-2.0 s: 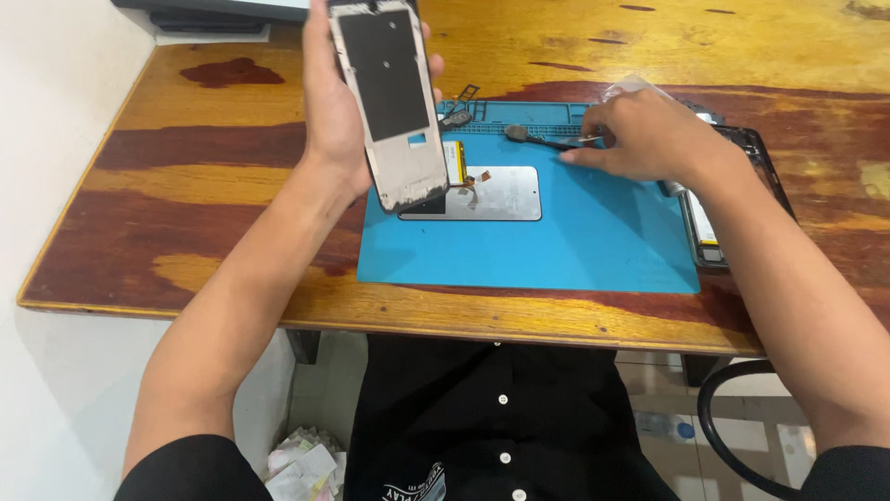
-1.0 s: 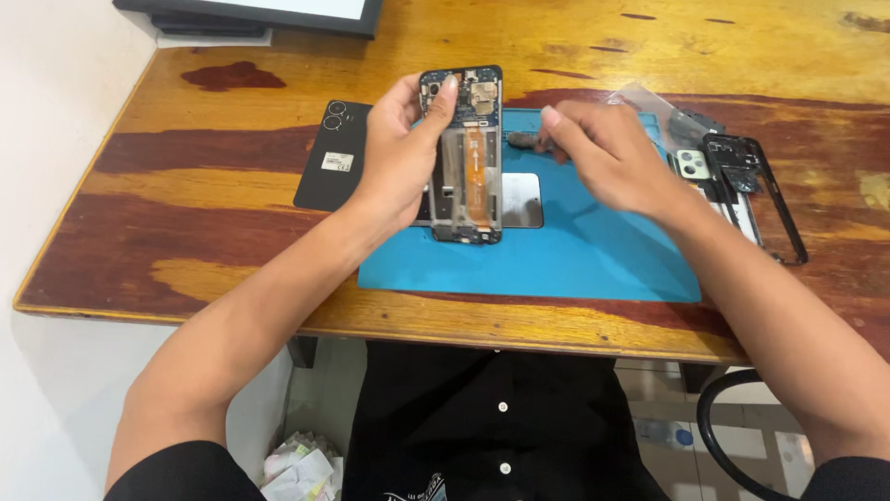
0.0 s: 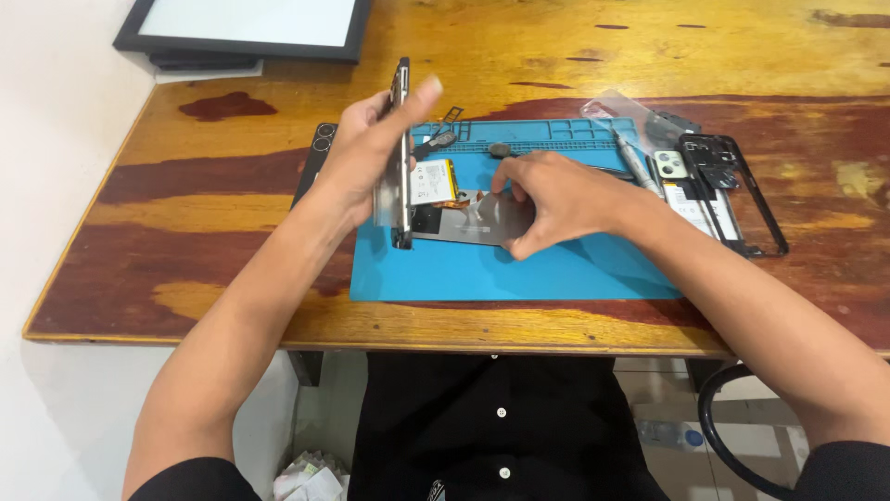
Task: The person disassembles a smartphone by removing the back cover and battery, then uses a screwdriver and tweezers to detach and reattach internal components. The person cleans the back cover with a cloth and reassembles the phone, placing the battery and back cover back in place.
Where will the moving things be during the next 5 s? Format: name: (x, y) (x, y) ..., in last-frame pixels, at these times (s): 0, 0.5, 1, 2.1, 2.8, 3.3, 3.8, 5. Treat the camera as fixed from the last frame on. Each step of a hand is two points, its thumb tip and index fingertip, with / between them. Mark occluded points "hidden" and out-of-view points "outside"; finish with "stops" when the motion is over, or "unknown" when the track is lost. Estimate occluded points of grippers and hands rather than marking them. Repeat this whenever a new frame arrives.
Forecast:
phone chassis with circuit board: (402, 153) (413, 155) (434, 104) (399, 124) (400, 128) (428, 145) (440, 142) (487, 173)
phone display panel: (471, 218) (482, 211) (517, 179) (499, 184) (481, 169) (469, 179) stops
left hand: (431, 89)/(433, 104) (420, 83)/(439, 101) (466, 123)/(400, 27) (368, 53)/(396, 66) (366, 65)/(390, 80) (419, 105)/(423, 94) (444, 107)/(447, 78) (502, 180)/(492, 126)
right hand: (517, 250)/(503, 186) (538, 231)/(520, 197) (560, 142)/(548, 139) (520, 195)/(512, 117) (491, 204)/(514, 78) (472, 202)/(501, 84) (480, 192)/(500, 89) (496, 167)/(507, 90)

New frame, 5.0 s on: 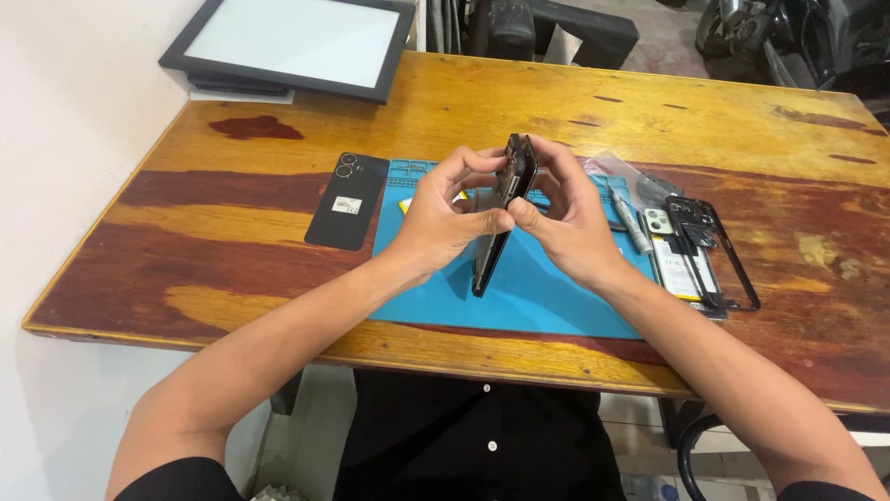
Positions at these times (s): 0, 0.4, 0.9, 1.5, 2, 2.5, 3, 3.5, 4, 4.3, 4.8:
phone chassis with circuit board: (499, 212) (501, 213) (507, 203) (516, 201) (502, 189) (501, 188) (504, 190) (489, 207) stops
small phone speaker module: hidden hidden hidden (485, 268) (473, 260) (465, 264) (467, 270) (463, 283) (463, 288) (466, 290) (478, 285)
left hand: (515, 218)/(506, 171) (520, 232)/(508, 175) (507, 192)/(509, 150) (506, 202)/(503, 181) (489, 174)/(494, 164) (493, 173)/(494, 168) (491, 173)/(486, 184) (465, 155)/(465, 111) (465, 154)/(471, 124) (469, 157)/(473, 125) (475, 163)/(473, 123)
right hand: (509, 207)/(520, 141) (511, 210)/(514, 144) (534, 172)/(512, 157) (555, 154)/(533, 144) (517, 193)/(510, 156) (516, 196)/(506, 162) (514, 194)/(504, 159) (501, 210)/(487, 175) (498, 210)/(484, 178) (501, 207)/(488, 180) (493, 210)/(486, 180)

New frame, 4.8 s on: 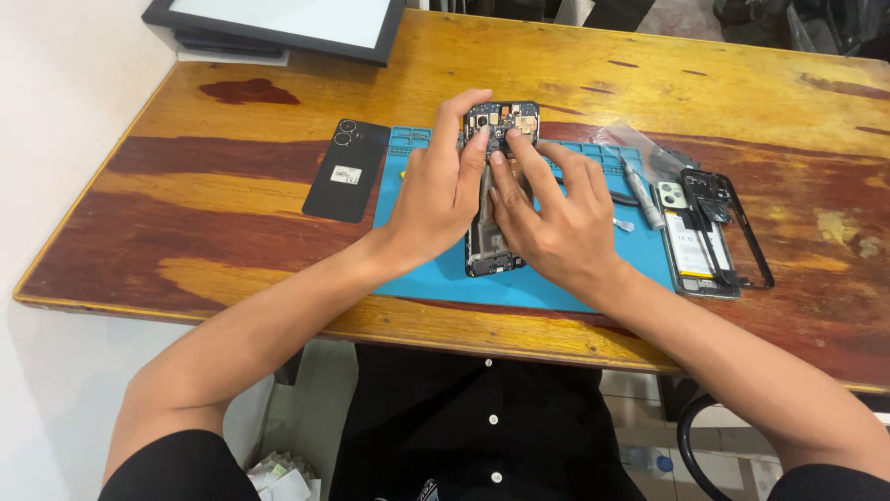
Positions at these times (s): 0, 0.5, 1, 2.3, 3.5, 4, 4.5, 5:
phone chassis with circuit board: (496, 189) (498, 188) (506, 201) (517, 151) (485, 156) (490, 151) (491, 133) (468, 123)
small phone speaker module: (484, 266) (477, 261) (481, 273) (492, 226) (515, 226) (531, 213) (537, 185) hidden
left hand: (483, 135)/(482, 91) (480, 132)/(482, 96) (502, 158)/(499, 109) (512, 176)/(506, 144) (476, 119)/(475, 129) (472, 112)/(466, 111) (468, 104)/(442, 108) (468, 109)/(452, 93)
right hand: (501, 187)/(495, 154) (523, 168)/(536, 126) (529, 162)/(528, 157) (542, 138)/(534, 132) (525, 171)/(513, 179) (546, 142)/(531, 157) (548, 139)/(538, 134) (522, 163)/(520, 134)

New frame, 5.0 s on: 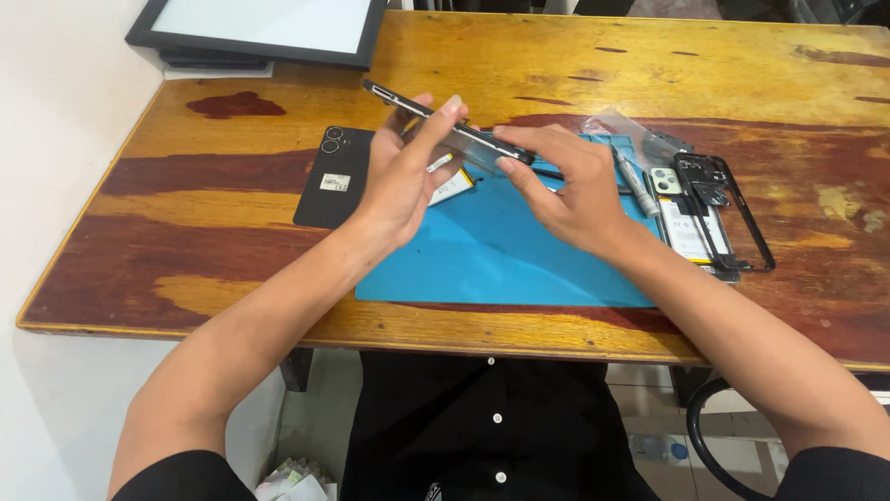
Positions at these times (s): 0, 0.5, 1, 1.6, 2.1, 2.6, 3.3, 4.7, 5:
phone chassis with circuit board: (449, 124) (443, 125) (448, 140) (463, 158) (465, 139) (479, 130) (463, 128) (482, 237) (481, 236)
phone display panel: (452, 120) (444, 117) (451, 126) (468, 141) hidden hidden hidden hidden hidden
small phone speaker module: hidden hidden hidden hidden hidden (474, 209) (472, 205) (542, 249) (542, 249)
left hand: (446, 110)/(433, 95) (447, 120)/(435, 73) (464, 162)/(446, 49) (483, 190)/(489, 91) (498, 162)/(459, 107) (487, 157)/(453, 105) (454, 134)/(445, 99) (456, 268)/(482, 201) (460, 274)/(479, 208)
right hand: (506, 161)/(501, 132) (508, 175)/(492, 137) (502, 219)/(476, 152) (476, 306)/(478, 141) (487, 186)/(474, 157) (501, 167)/(486, 142) (514, 151)/(501, 127) (499, 217)/(489, 201) (548, 141)/(554, 139)

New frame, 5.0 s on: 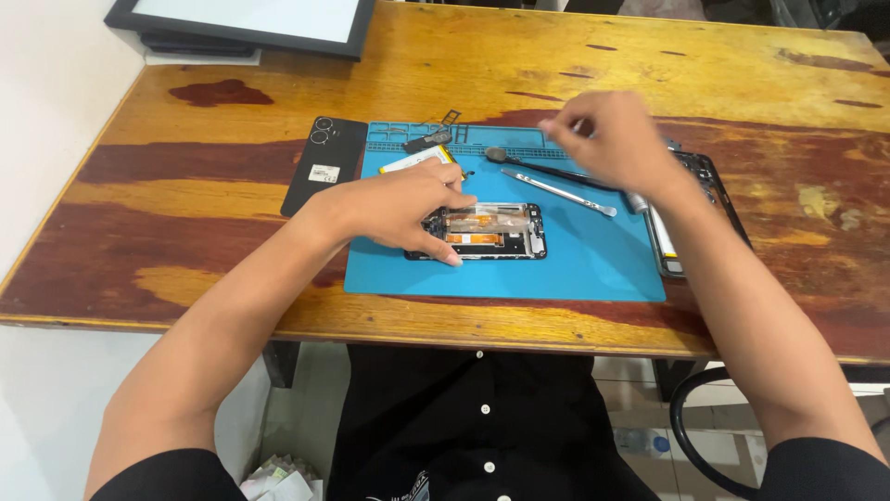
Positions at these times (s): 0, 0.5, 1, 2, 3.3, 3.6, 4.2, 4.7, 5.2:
phone chassis with circuit board: (474, 231) (474, 232) (480, 236) (482, 240) (456, 235) (465, 236) (447, 236) stops
metal pry tool: (559, 192) (558, 193) (600, 90) (597, 160) (585, 157) (596, 158) (618, 117) (598, 146) (602, 178)
black cleaning brush: (556, 171) (556, 171) (556, 171) (556, 171) (556, 171) (556, 171) (556, 171) (556, 171) (585, 197)
small phone speaker module: (537, 244) (537, 244) (537, 244) (537, 244) (537, 244) (535, 230) (540, 204) (477, 123) (490, 177)
left hand: (454, 268)/(473, 203) (421, 213)/(452, 184) (507, 268)/(522, 227) (506, 270)/(530, 244) (484, 259)/(501, 233) (497, 258)/(515, 218) (505, 216)/(507, 197) (437, 109)/(460, 118) (482, 178)/(481, 179)
right hand: (542, 137)/(548, 136) (557, 201)/(556, 184) (576, 118)/(547, 110) (551, 185)/(557, 196) (537, 167)/(531, 183) (541, 166)/(534, 183) (569, 149)/(569, 142) (566, 179)/(570, 167) (579, 210)/(577, 206)

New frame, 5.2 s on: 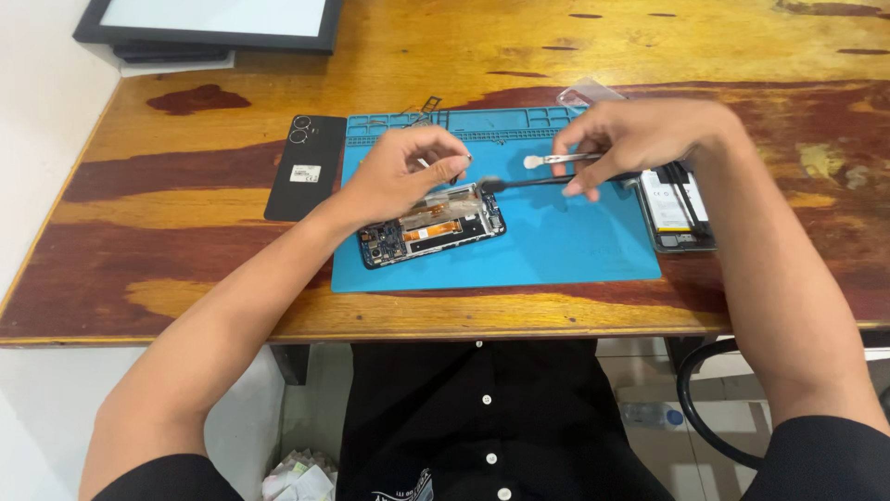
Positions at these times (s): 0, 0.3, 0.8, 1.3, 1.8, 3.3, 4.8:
metal pry tool: (572, 157) (576, 155) (566, 182) (572, 178) (561, 178) (570, 169) (600, 149)
black cleaning brush: (553, 180) (551, 184) (554, 196) (559, 198) (549, 202) (550, 202) (559, 196)
left hand: (465, 165)/(466, 166) (476, 189)/(467, 188) (480, 186)/(474, 180) (481, 189)/(473, 184) stops
right hand: (571, 190)/(569, 186) (562, 185)/(568, 196) (562, 207)/(568, 214) (570, 202)/(572, 209) (560, 206)/(560, 213) (568, 203)/(573, 210) (577, 197)/(573, 202)

